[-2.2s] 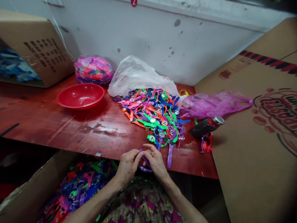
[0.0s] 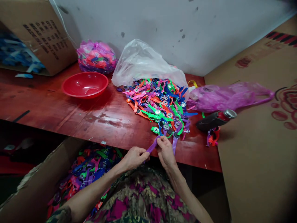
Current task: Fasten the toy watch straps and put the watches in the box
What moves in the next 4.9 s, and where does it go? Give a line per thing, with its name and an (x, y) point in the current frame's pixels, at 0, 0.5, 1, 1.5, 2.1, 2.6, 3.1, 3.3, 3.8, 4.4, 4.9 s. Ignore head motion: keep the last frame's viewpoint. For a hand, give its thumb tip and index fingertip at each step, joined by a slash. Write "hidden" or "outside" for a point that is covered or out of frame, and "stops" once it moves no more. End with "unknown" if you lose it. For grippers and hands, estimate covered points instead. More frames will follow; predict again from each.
purple toy watch: (149, 150) (139, 157) hidden hidden hidden hidden hidden hidden hidden hidden hidden
green toy watch: (155, 130) (155, 130) (152, 128) (141, 139) (124, 155) hidden hidden hidden hidden hidden hidden
blue toy watch: hidden hidden hidden (145, 130) (142, 130) (135, 131) (140, 141) (142, 140) (142, 144) (143, 146) (145, 146)
left hand: (149, 153)/(148, 162) (141, 144)/(147, 156) (109, 157)/(104, 160) (141, 144)/(145, 136) (117, 158)/(120, 158) (121, 147)/(119, 154) (142, 133)/(141, 135) (145, 132)/(144, 131) (143, 130)/(143, 130) (142, 131)/(142, 133) (145, 133)/(144, 136)
right hand: (156, 138)/(159, 141) (151, 135)/(153, 138) (153, 132)/(153, 128) (146, 141)/(142, 133) (148, 130)/(145, 126) (137, 132)/(135, 132) (139, 150)/(134, 148) (140, 145)/(136, 145) (143, 141)/(143, 148) (143, 141)/(146, 148) (146, 139)/(148, 146)

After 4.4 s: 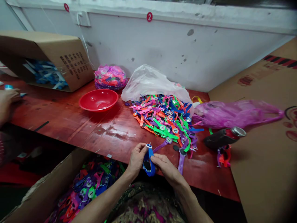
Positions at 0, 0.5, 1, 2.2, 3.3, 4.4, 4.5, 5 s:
green toy watch: hidden hidden hidden (160, 129) (150, 147) hidden hidden hidden
orange toy watch: hidden hidden hidden hidden (139, 130) (139, 133) (140, 137) (142, 153)
left hand: (148, 146)/(148, 148) (151, 149)/(150, 151) (151, 150)/(153, 150) (112, 171)/(106, 178) (144, 150)/(144, 150) (130, 141)/(130, 144) (133, 139)/(133, 142) (140, 147)/(139, 151)
right hand: (149, 157)/(152, 165) (152, 155)/(154, 163) (154, 155)/(155, 163) (162, 132)/(162, 127) (152, 150)/(152, 148) (139, 146)/(136, 146) (141, 153)/(138, 152) (143, 172)/(138, 168)

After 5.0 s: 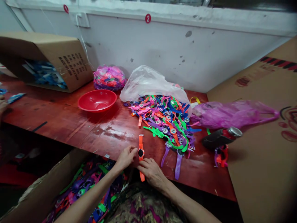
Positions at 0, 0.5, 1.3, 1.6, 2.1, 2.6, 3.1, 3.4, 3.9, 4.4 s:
orange toy watch: (141, 153) (144, 167) (152, 166) (152, 166) (153, 167) (154, 178) (135, 179) hidden hidden hidden
green toy watch: (156, 132) (156, 132) (156, 132) (156, 132) (156, 132) (156, 132) (156, 132) (165, 139) (147, 152) (145, 155)
left hand: (138, 148)/(137, 152) (150, 149)/(149, 149) (151, 150)/(151, 142) (151, 149)/(150, 142) (153, 152)/(152, 145) (158, 166)/(157, 163) (142, 174)/(139, 176) (119, 165)/(119, 166) (150, 142)/(151, 144) (150, 144)/(149, 146)
right hand: (141, 172)/(136, 168) (142, 180)/(138, 177) (153, 160)/(154, 157) (153, 159)/(153, 159) (155, 156)/(156, 154) (158, 161)/(159, 163) (166, 148)/(166, 145) (171, 143)/(168, 138) (152, 167)/(146, 165) (145, 172)/(139, 170)

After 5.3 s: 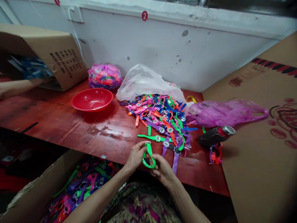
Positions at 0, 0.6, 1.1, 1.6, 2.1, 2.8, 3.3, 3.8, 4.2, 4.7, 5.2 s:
green toy watch: (148, 157) (151, 162) (145, 165) (109, 179) hidden hidden hidden hidden hidden hidden hidden
small orange toy watch: hidden hidden hidden hidden hidden (125, 105) (126, 110) (106, 160) hidden hidden hidden
purple toy watch: (166, 144) (166, 144) (166, 144) (166, 144) (166, 144) (166, 144) (166, 144) (142, 127) (144, 144) (147, 165) (142, 168)
purple toy watch: (177, 151) (177, 151) (177, 151) (177, 150) (154, 131) (153, 130) (152, 129) (151, 132) (151, 135) (156, 150) (156, 150)
left hand: (148, 147)/(150, 143) (149, 153)/(155, 155) (146, 161)/(150, 164) (113, 173)/(109, 181) (120, 135)/(121, 138) (125, 105)/(124, 104) (126, 111)/(126, 110) (106, 164)/(105, 154) (117, 171)/(117, 176) (150, 150)/(151, 151) (144, 149)/(147, 147)
right hand: (151, 156)/(149, 159) (152, 152)/(154, 160) (161, 153)/(159, 154) (171, 153)/(173, 148) (155, 137)/(155, 130) (154, 136)/(153, 130) (154, 134)/(153, 132) (141, 129)/(140, 131) (145, 143)/(143, 143) (151, 172)/(146, 170) (146, 177)/(139, 172)

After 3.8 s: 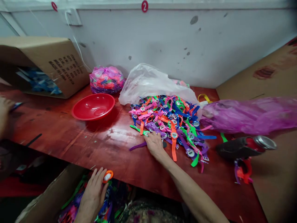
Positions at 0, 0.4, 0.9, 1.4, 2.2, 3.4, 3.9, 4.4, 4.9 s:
purple toy watch: (146, 143) (149, 163) (154, 194) (147, 196) (151, 202) (153, 211) (111, 219) hidden hidden
purple toy watch: (158, 143) (158, 147) (165, 168) (165, 168) (165, 168) (165, 168) (165, 166) (159, 174) (152, 185)
left hand: (108, 183)/(107, 170) (120, 193)/(121, 196) (157, 168)/(159, 168) (150, 166)/(153, 163) (153, 170)/(156, 165) (153, 194)/(159, 194) (118, 201)/(112, 212) (159, 167)/(155, 164) (160, 156)/(162, 162)
right hand: (146, 139)/(145, 141) (151, 157)/(149, 157) (160, 202)/(154, 199) (155, 209)/(145, 202) (154, 190)/(153, 198) (169, 185)/(170, 185) (175, 181)/(164, 170) (162, 199)/(155, 187) (153, 201)/(147, 200)

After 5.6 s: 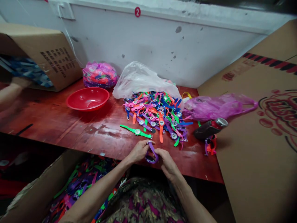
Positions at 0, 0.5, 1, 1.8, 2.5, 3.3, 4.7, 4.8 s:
purple toy watch: (151, 154) (151, 163) (129, 170) hidden hidden hidden hidden hidden
green toy watch: (137, 132) (137, 132) (137, 132) (146, 133) (143, 157) (144, 157) (109, 173) (102, 178)
left hand: (151, 145)/(156, 146) (149, 159)/(151, 165) (134, 162)/(135, 170) unknown
right hand: (154, 150)/(153, 155) (153, 156)/(152, 153) (150, 144)/(148, 144) (142, 134)/(141, 131) (145, 159)/(145, 165) (147, 155)/(148, 161) (144, 130)/(144, 127) (144, 132)/(143, 129)

